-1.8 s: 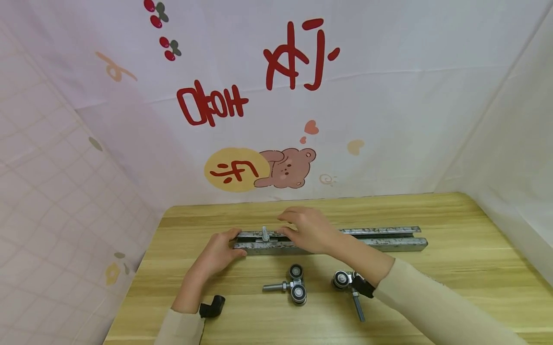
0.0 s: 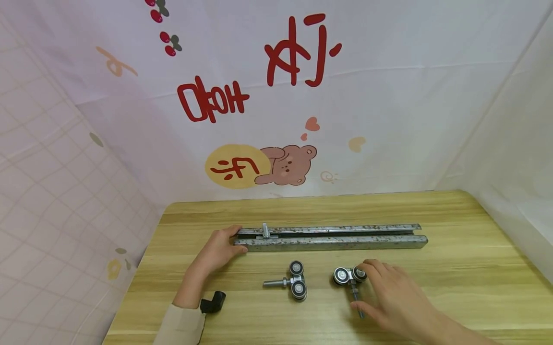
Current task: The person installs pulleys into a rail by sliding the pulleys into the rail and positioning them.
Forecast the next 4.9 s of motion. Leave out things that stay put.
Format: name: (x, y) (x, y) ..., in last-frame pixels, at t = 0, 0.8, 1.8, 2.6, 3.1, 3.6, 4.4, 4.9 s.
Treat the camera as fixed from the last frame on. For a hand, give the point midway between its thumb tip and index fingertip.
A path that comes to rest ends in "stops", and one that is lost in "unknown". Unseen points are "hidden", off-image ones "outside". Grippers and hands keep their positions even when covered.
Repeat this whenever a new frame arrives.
metal four-wheel pulley with bolt: (351, 280) (352, 280) (350, 278) (347, 270) (345, 266) (343, 262) (350, 260) (355, 261)
right hand: (356, 288) (358, 321) (364, 316) (361, 293) (357, 274) (352, 260) (355, 252) (361, 252)

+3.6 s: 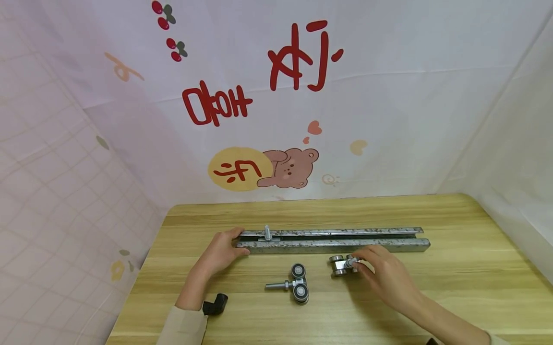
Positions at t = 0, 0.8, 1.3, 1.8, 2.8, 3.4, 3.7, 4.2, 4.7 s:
metal four-wheel pulley with bolt: (345, 265) (352, 263) (357, 264) (362, 263) (375, 263) (385, 263) (392, 263) (400, 263) (409, 263)
right hand: (354, 263) (357, 255) (363, 255) (368, 254) (383, 254) (394, 255) (401, 255) (410, 255) (421, 255)

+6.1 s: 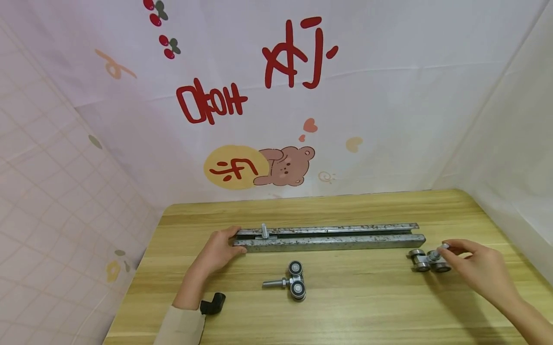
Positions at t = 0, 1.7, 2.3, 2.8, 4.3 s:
metal four-wheel pulley with bolt: (429, 260) (444, 246) (441, 238) (437, 235) (429, 234)
right hand: (443, 249) (460, 232) (453, 224) (450, 221) (440, 220)

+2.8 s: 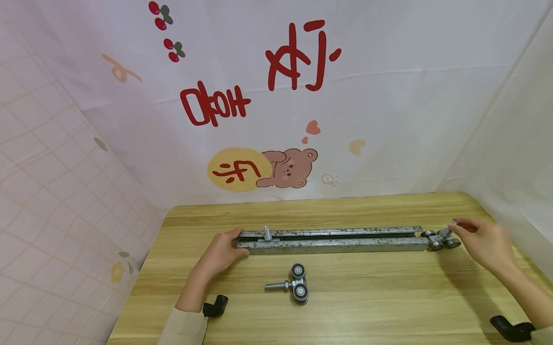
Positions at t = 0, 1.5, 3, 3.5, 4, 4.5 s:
metal four-wheel pulley with bolt: (442, 239) (434, 237) (420, 234) (415, 234) (407, 233) (402, 234)
right hand: (454, 224) (445, 223) (428, 224) (422, 224) (415, 224) (410, 225)

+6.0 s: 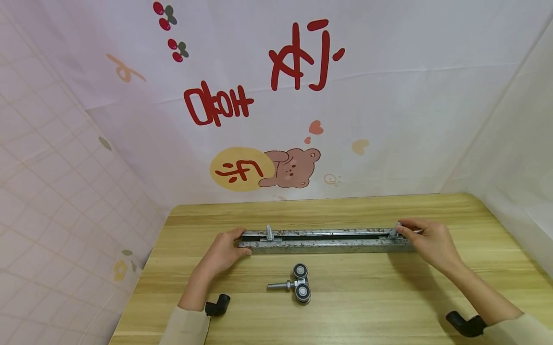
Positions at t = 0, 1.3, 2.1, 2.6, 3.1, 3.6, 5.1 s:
metal four-wheel pulley with bolt: (392, 235) (379, 234) (371, 241) (365, 240) (360, 237) (355, 237) (336, 237)
right hand: (400, 226) (385, 227) (376, 234) (369, 234) (365, 231) (359, 230) (340, 231)

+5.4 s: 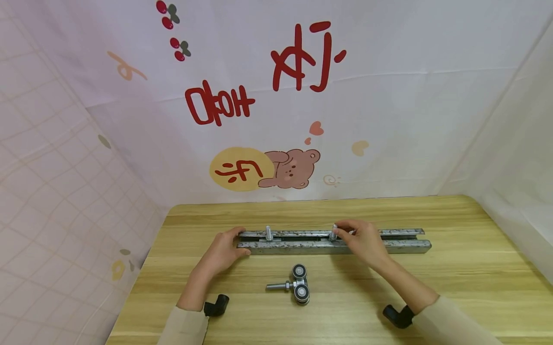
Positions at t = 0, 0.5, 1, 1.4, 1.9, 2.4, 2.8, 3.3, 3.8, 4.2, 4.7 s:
metal four-wheel pulley with bolt: (296, 285) (296, 285) (296, 285) (296, 285) (296, 285) (296, 285) (298, 278) (300, 270) (302, 268) (276, 282) (290, 278)
right hand: (336, 229) (332, 229) (323, 232) (305, 247) (278, 278) (267, 293) (268, 300) (274, 295) (275, 292) (276, 287) (288, 281)

